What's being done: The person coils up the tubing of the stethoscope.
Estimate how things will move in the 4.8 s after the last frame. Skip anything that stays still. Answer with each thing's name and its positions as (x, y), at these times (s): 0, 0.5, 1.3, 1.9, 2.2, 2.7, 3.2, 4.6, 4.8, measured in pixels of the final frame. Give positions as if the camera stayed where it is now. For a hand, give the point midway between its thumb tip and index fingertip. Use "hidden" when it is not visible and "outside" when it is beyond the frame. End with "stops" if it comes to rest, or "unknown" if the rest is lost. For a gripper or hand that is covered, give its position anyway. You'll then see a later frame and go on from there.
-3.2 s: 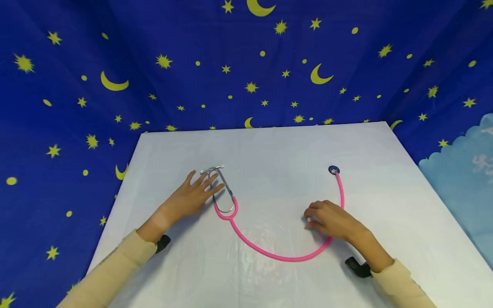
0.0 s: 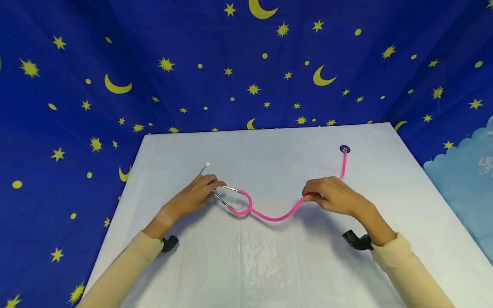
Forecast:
pink stethoscope: (263, 216) (266, 185) (269, 172) (277, 182) (279, 178) (268, 196) (275, 200) (277, 181) (270, 173)
left hand: (218, 191) (218, 176) (234, 173) (247, 182) (252, 189) (255, 195) (258, 201) (255, 183) (249, 177)
right hand: (302, 201) (303, 207) (277, 215) (265, 210) (264, 202) (263, 196) (267, 188) (270, 185) (268, 196)

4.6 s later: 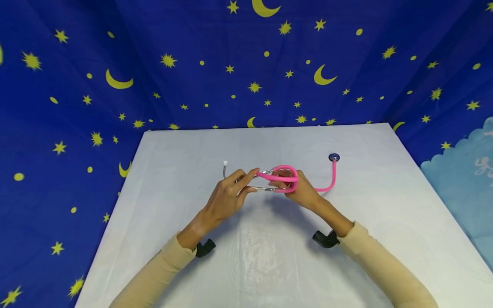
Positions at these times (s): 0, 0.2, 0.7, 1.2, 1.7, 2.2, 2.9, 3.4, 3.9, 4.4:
pink stethoscope: (277, 179) (270, 170) (262, 168) (257, 169) (254, 169) (250, 167) (263, 192) (271, 198) (263, 177) (254, 167)
left hand: (256, 180) (250, 174) (243, 171) (239, 172) (236, 170) (234, 169) (250, 189) (259, 198) (248, 178) (238, 171)
right hand: (270, 183) (269, 193) (284, 208) (295, 210) (293, 215) (287, 223) (286, 185) (272, 158) (269, 174) (273, 187)

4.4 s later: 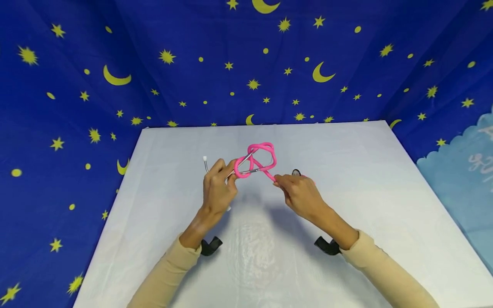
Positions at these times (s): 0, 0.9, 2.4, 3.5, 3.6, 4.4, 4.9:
pink stethoscope: (253, 163) (249, 165) (277, 199) (263, 170) (263, 169) (254, 166) (259, 166)
left hand: (238, 167) (231, 168) (261, 193) (246, 169) (247, 168) (237, 163) (247, 167)
right hand: (272, 184) (271, 209) (270, 174) (270, 197) (270, 201) (286, 219) (293, 220)

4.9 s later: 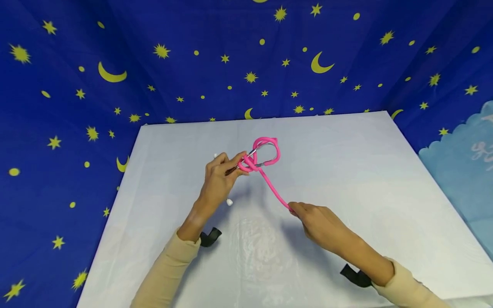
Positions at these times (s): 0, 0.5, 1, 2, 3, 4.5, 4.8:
pink stethoscope: (257, 161) (262, 169) (276, 196) (270, 175) (269, 174) (270, 179) (270, 179)
left hand: (244, 161) (251, 170) (269, 189) (260, 174) (257, 173) (260, 178) (259, 179)
right hand: (291, 214) (286, 221) (287, 185) (274, 178) (281, 200) (279, 183) (278, 184)

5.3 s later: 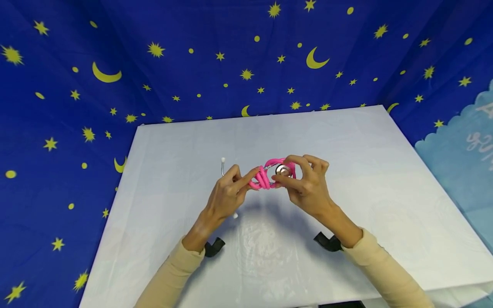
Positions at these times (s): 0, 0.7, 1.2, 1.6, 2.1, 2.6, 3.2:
right hand: (273, 179) (277, 160) (277, 163) (272, 167) (272, 177) (275, 179) (278, 178)

